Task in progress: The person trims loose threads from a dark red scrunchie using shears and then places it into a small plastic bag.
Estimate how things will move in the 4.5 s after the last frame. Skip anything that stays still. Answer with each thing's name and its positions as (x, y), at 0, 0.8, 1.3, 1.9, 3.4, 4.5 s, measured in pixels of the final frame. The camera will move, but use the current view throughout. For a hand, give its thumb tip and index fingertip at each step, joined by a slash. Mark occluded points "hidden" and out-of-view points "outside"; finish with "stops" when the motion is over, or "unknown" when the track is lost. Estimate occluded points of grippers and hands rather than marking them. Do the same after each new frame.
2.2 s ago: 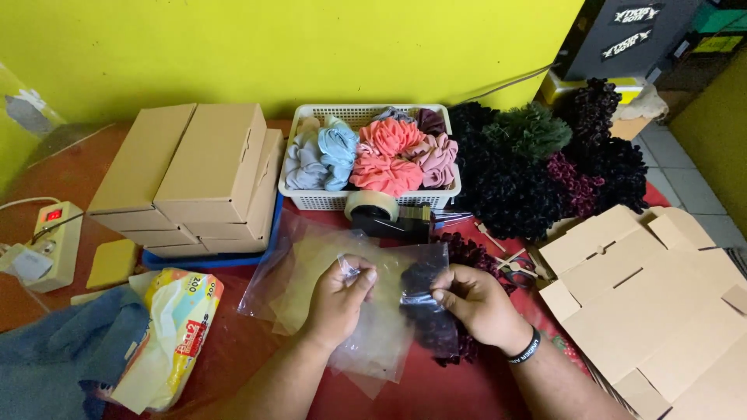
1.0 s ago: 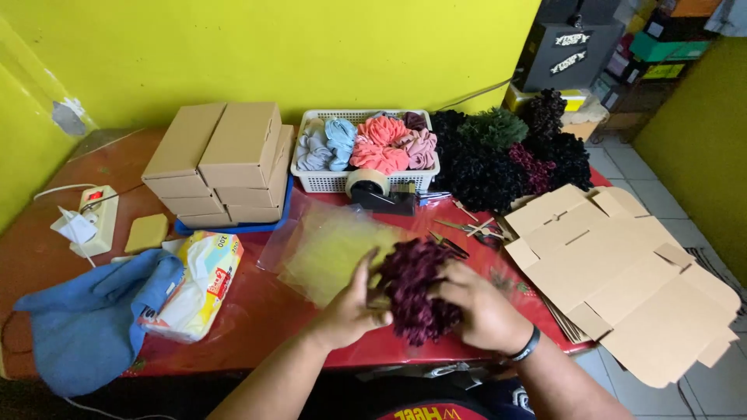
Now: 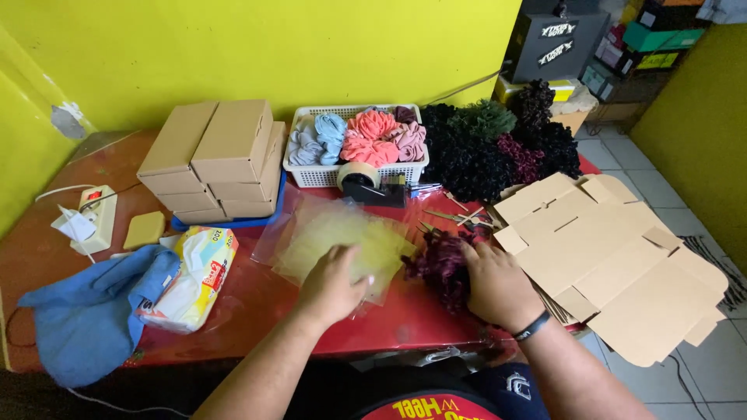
dark red scrunchie: (448, 268) (444, 283) (446, 284) (463, 277) (423, 324) (421, 324)
small clear plastic bag: (344, 254) (343, 263) (337, 295) (359, 284) (393, 280) (398, 279)
left hand: (367, 278)/(359, 248) (370, 318)/(348, 287) (333, 339)/(337, 338) (358, 309)/(358, 305) (395, 307)/(388, 298) (413, 308)/(408, 292)
right hand: (474, 295)/(461, 249) (448, 301)/(449, 258) (447, 300)/(451, 257) (461, 284)/(467, 252) (418, 329)/(408, 295) (419, 318)/(422, 277)

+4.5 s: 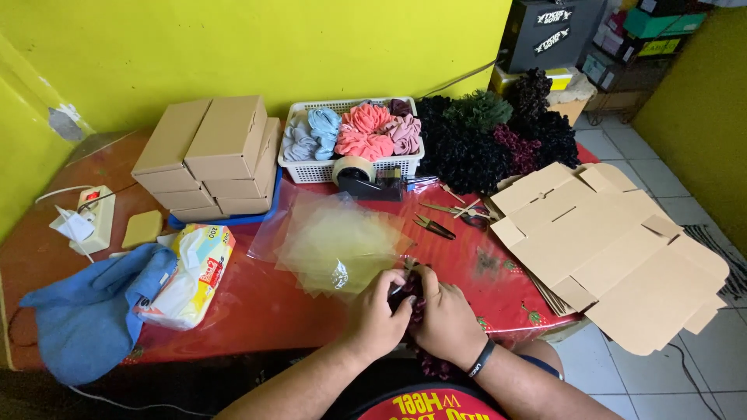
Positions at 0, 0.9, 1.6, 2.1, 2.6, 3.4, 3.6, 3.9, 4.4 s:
dark red scrunchie: (416, 315) (431, 337) (427, 337) (428, 336) (420, 335) (424, 337) (423, 326) (421, 328) (414, 333)
small clear plastic bag: (391, 271) (413, 282) (420, 276) (416, 275) (413, 279) (420, 275) (421, 270) (424, 270) (409, 277)
left hand: (408, 300)/(402, 283) (408, 314)/(410, 301) (401, 311)/(396, 306) (399, 314)/(404, 300) (378, 305)/(379, 296) (389, 330)/(395, 306) (385, 314)/(394, 299) (386, 322)/(395, 302) (362, 326)/(376, 315)
right hand: (414, 310)/(417, 269) (437, 294)/(421, 274) (445, 300)/(454, 310) (431, 294)/(443, 292) (440, 301)/(440, 298) (455, 326)/(435, 308) (432, 316)/(443, 321) (434, 316)/(451, 322) (428, 312)/(433, 318)

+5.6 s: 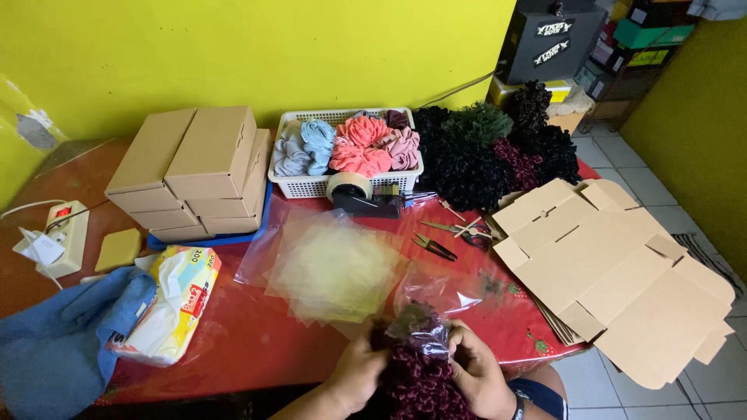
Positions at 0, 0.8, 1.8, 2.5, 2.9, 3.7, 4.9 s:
dark red scrunchie: (420, 367) (427, 375) (417, 369) (413, 366) (404, 306) (380, 250) (388, 257)
small clear plastic bag: (430, 308) (421, 312) (409, 315) (403, 321) (401, 247) (374, 198) (377, 207)
left hand: (407, 348)/(399, 330) (403, 378)/(405, 355) (390, 367)/(388, 345) (375, 383)/(384, 352) (375, 298)/(378, 290) (363, 231)/(372, 214) (387, 252)/(366, 231)
right hand: (444, 353)/(451, 356) (442, 360)/(460, 365) (432, 345)/(437, 345) (440, 363)/(437, 354) (436, 296)/(439, 297) (397, 240)/(399, 218) (398, 230)/(404, 231)

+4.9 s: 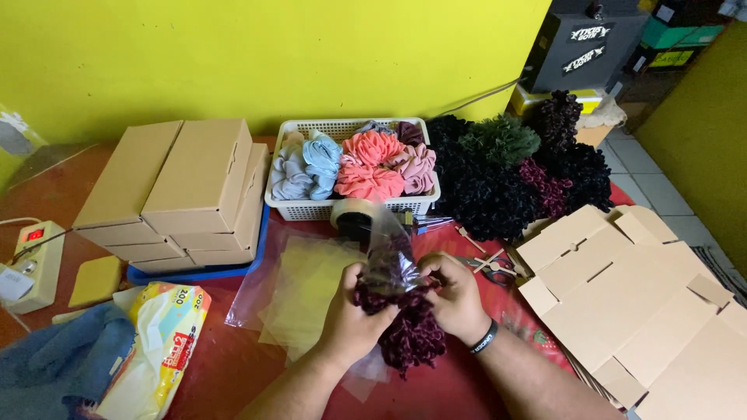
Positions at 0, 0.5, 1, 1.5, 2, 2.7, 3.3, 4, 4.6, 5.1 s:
dark red scrunchie: (403, 312) (375, 318) (395, 312) (397, 307) (397, 300) (391, 308) (392, 312) (390, 320) (389, 312) (386, 303)
small clear plastic bag: (390, 251) (380, 263) (392, 249) (382, 251) (391, 245) (385, 249) (383, 247) (381, 251) (367, 259) (365, 254)
left hand: (401, 305)/(376, 277) (365, 288)/(356, 290) (366, 270)/(363, 260) (385, 291)/(366, 261) (362, 269)/(366, 266) (363, 286)/(358, 276) (358, 282)/(354, 278) (363, 287)/(368, 284) (383, 288)/(375, 265) (386, 290)/(379, 261)
right hand: (414, 279)/(422, 281) (391, 320)/(401, 307) (415, 282)/(423, 282) (418, 294)/(414, 284) (419, 272)/(427, 274) (412, 292)/(413, 283) (413, 286)/(416, 272) (405, 298)/(400, 275) (407, 302)/(400, 273) (409, 302)/(404, 277)

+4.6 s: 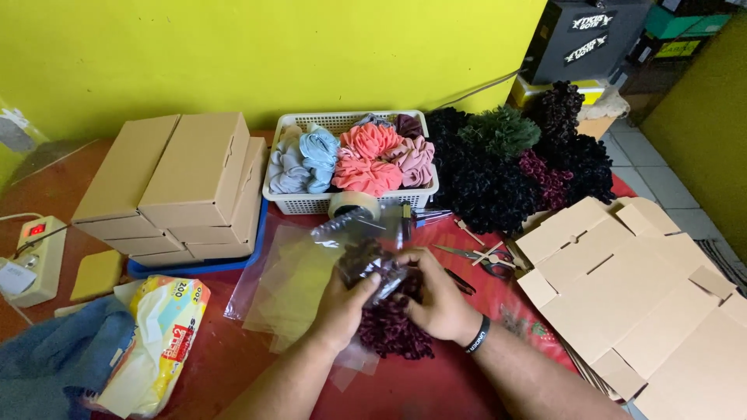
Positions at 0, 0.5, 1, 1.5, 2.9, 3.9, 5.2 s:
dark red scrunchie: (385, 303) (383, 295) (380, 302) (394, 292) (390, 296) (395, 305) (396, 259)
small clear plastic bag: (363, 251) (362, 245) (363, 241) (383, 236) (386, 246) (384, 258) (389, 237)
left hand: (379, 279)/(372, 256) (382, 281)/(376, 252) (357, 259)/(373, 257) (399, 291)/(389, 263) (378, 282)/(373, 260) (371, 293)/(368, 292) (378, 281)/(378, 253)
right hand: (403, 294)/(396, 264) (406, 293)/(401, 269) (397, 331)/(386, 259) (412, 285)/(413, 271) (404, 289)/(406, 275) (411, 291)/(409, 283) (452, 265)/(418, 236)

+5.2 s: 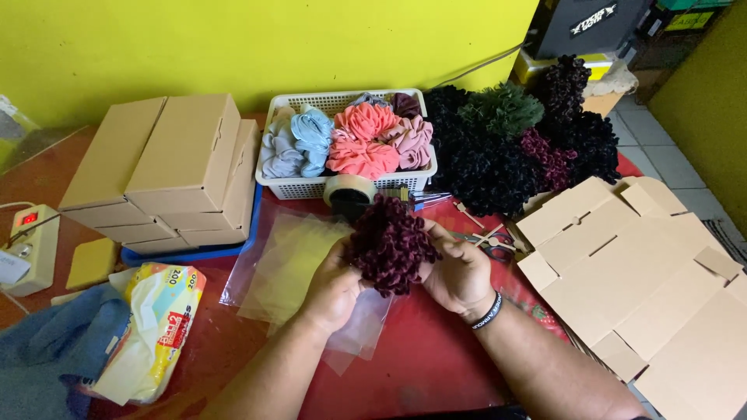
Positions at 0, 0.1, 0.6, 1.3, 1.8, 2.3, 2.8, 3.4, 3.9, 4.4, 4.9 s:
dark red scrunchie: (390, 245) (388, 245) (382, 255) (377, 266) (380, 265) (386, 259) (395, 281) (386, 288) (385, 293) (394, 300) (393, 290)
small clear plastic bag: (383, 222) (383, 222) (386, 216) (384, 225) (383, 226) (383, 220) (373, 245) (383, 246) (383, 250) (386, 255) (385, 249)
left hand: (372, 267)/(371, 239) (375, 267)/(372, 239) (382, 266)/(371, 251) (379, 272)/(367, 253) (372, 271)/(365, 258) (367, 262)/(370, 257) (383, 283)/(383, 275) (367, 281)/(362, 262) (359, 282)/(366, 255) (364, 279)/(375, 262) (363, 281)/(364, 258)
right hand: (447, 250)/(413, 221) (447, 251)/(414, 221) (401, 272)/(402, 238) (390, 286)/(377, 269) (393, 262)/(407, 283) (407, 258)/(413, 263) (402, 257)/(394, 255) (414, 281)/(413, 266) (399, 276)/(405, 278) (408, 265)/(408, 268) (414, 264)/(409, 249)

